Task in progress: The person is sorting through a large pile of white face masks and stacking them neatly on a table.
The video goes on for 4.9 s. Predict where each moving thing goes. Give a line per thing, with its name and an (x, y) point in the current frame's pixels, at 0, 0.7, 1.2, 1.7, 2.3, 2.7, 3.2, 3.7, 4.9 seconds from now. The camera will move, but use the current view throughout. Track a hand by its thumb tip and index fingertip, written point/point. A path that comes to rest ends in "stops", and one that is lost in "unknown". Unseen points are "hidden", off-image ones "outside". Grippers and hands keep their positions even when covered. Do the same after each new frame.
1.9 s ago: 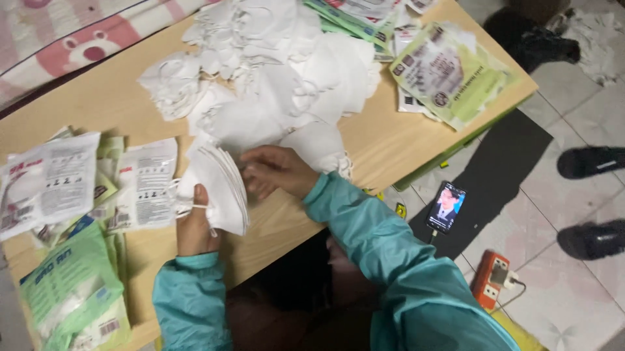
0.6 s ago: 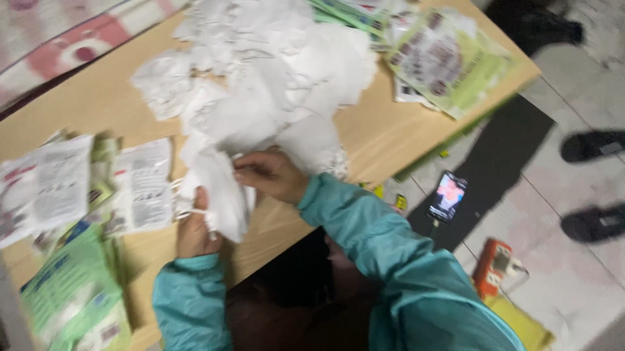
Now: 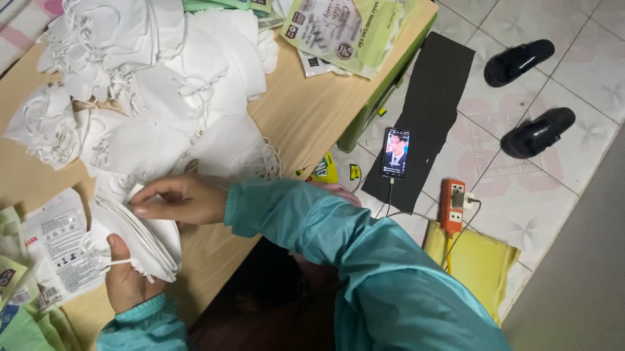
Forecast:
thick stack of white face masks: (135, 237) (135, 237) (132, 237) (140, 234) (141, 236) (140, 236) (141, 237) (139, 240) (144, 227)
left hand: (111, 240)/(128, 215) (111, 241)/(121, 223) (106, 240)/(121, 224) (113, 241)/(127, 225) (114, 240)/(130, 227) (110, 240)/(129, 227) (111, 241)/(127, 224) (109, 239)/(125, 224) (159, 232)/(124, 224)
right hand: (146, 215)/(135, 207) (151, 220)/(137, 203) (153, 231)/(133, 198) (156, 207)/(147, 209) (158, 209)/(144, 201) (161, 212)/(138, 189) (160, 215)/(142, 199) (157, 219)/(138, 202) (163, 220)/(137, 194)

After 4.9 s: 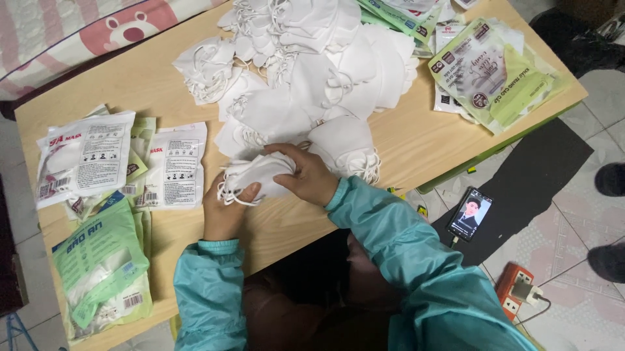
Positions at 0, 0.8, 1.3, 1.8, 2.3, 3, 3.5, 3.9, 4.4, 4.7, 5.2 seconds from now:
thick stack of white face masks: (256, 176) (256, 171) (268, 177) (264, 161) (257, 178) (263, 180) (211, 172) (196, 174) (171, 179) (154, 187) (128, 198)
yellow-green mask pouch: (490, 75) (490, 75) (490, 75) (490, 75) (490, 75) (490, 75) (500, 68) (496, 63) (520, 53) (476, 20) (250, 175)
left hand: (263, 186)/(238, 168) (260, 200)/(227, 158) (294, 208)/(252, 157) (244, 179)/(197, 162) (259, 194)/(249, 175) (275, 198)/(252, 162) (228, 188)/(219, 183) (217, 189)/(199, 170) (195, 187)/(172, 174) (179, 195)/(157, 183) (159, 209)/(141, 190)
right hand: (274, 178)/(266, 148) (274, 172)/(269, 157) (270, 191)/(267, 152) (275, 158)/(279, 143) (276, 177)/(268, 144) (275, 186)/(261, 145) (489, 106)/(502, 93) (496, 121)/(493, 110) (519, 91)/(521, 80) (505, 56)/(504, 44) (274, 230)/(277, 225)

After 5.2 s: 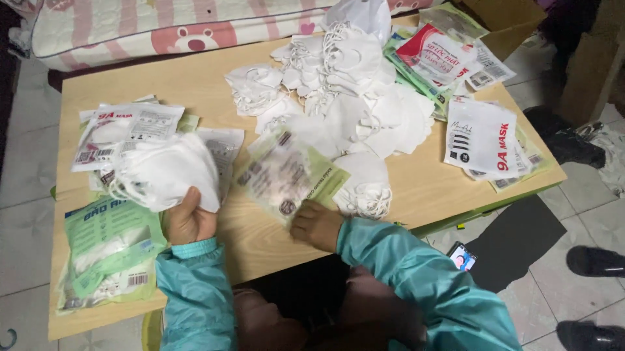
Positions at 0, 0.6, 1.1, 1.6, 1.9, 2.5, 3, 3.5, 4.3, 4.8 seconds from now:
thick stack of white face masks: (166, 173) (341, 152) (352, 162) (321, 196) (306, 199) (305, 198) (300, 197) (303, 192) (300, 203) (299, 202)
yellow-green mask pouch: (291, 175) (285, 177) (279, 174) (264, 189) (259, 206) (253, 210) (246, 214) (240, 221) (235, 226) (233, 227)
left hand: (191, 190)/(177, 169) (322, 218)/(298, 178) (297, 203)/(301, 192) (304, 211)/(300, 200) (302, 203)/(299, 194) (292, 202)/(289, 195) (278, 208)/(280, 198) (287, 211)/(285, 194) (282, 210)/(269, 190) (281, 210)/(265, 190)
right hand: (289, 233)/(292, 230) (359, 164)/(364, 152) (371, 162)/(368, 147) (340, 188)/(337, 174) (316, 194)/(316, 184) (298, 202)/(326, 166) (298, 213)/(286, 203) (292, 220)/(285, 211) (307, 202)/(328, 170) (305, 201)/(305, 192)

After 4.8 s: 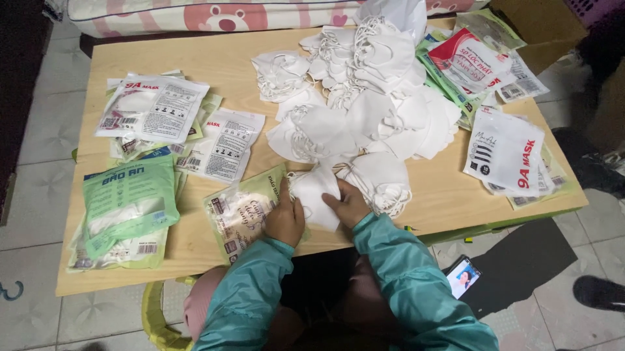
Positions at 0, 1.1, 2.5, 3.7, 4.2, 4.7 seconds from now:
thick stack of white face masks: (315, 195) (303, 201) (312, 200) (306, 210) (300, 211) (297, 204)
yellow-green mask pouch: (250, 212) (251, 212) (250, 213) (246, 218) (251, 216) (261, 200)
left hand: (297, 201)/(284, 179) (286, 212)/(281, 202) (292, 209)/(291, 196) (294, 211)/(298, 197) (292, 209)/(295, 194) (299, 216)/(301, 199)
right hand: (322, 195)/(322, 186) (317, 200)/(315, 189) (315, 208)/(332, 172) (308, 209)/(309, 201) (300, 212)/(301, 201) (303, 206)/(304, 194)

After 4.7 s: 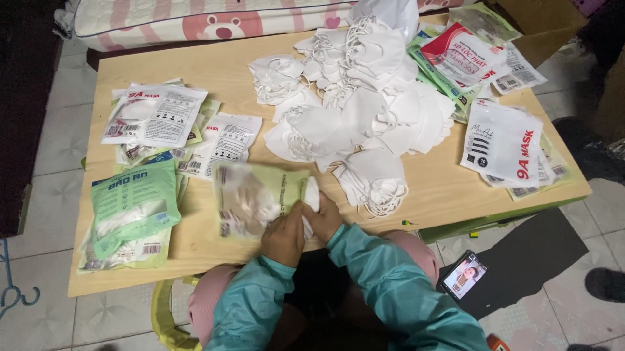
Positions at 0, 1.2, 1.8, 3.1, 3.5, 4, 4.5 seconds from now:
thick stack of white face masks: (298, 205) (253, 208) (261, 223) hidden hidden hidden hidden
yellow-green mask pouch: (262, 202) (236, 208) (261, 221) (225, 179) (229, 143) (232, 144) (229, 137)
left hand: (297, 216)/(299, 199) (287, 202)/(286, 178) (312, 223)/(319, 202) (214, 209)/(204, 197) (240, 182)/(241, 151) (235, 179)/(235, 149) (235, 168)/(230, 141)
right hand: (304, 207)/(305, 194) (283, 214)/(300, 225) (304, 209)/(313, 213) (334, 184)/(327, 177) (382, 164)/(383, 158) (374, 170)/(403, 148) (387, 165)/(408, 151)

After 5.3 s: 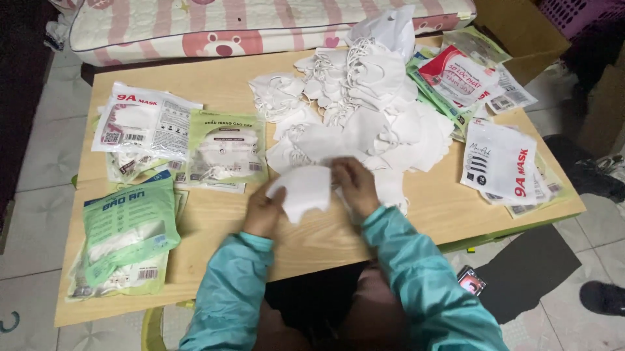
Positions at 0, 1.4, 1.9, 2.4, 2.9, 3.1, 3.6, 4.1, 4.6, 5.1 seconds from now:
small bunch of white face masks: (302, 191) (269, 200) (256, 193) (247, 194) (251, 204) (261, 206) (257, 192) (257, 193) (251, 194) (249, 194)
white folded face mask: hidden (323, 153) (323, 153) (315, 160) (283, 197) (284, 198) (272, 187) stops
left hand: (285, 190)/(280, 176) (266, 185)/(270, 183) (249, 183)/(244, 166) (240, 185)/(234, 162) (260, 181)/(259, 169) (274, 187)/(271, 181) (249, 182)/(246, 170) (246, 186)/(257, 177) stops
right hand: (337, 169)/(332, 163) (292, 183)/(294, 175) (325, 158)/(343, 139) (323, 166)/(328, 154) (289, 203)/(292, 185) (287, 205)/(291, 185) (330, 163)/(348, 146) (331, 164)/(344, 149) (335, 163)/(343, 152) (334, 162)/(350, 138)

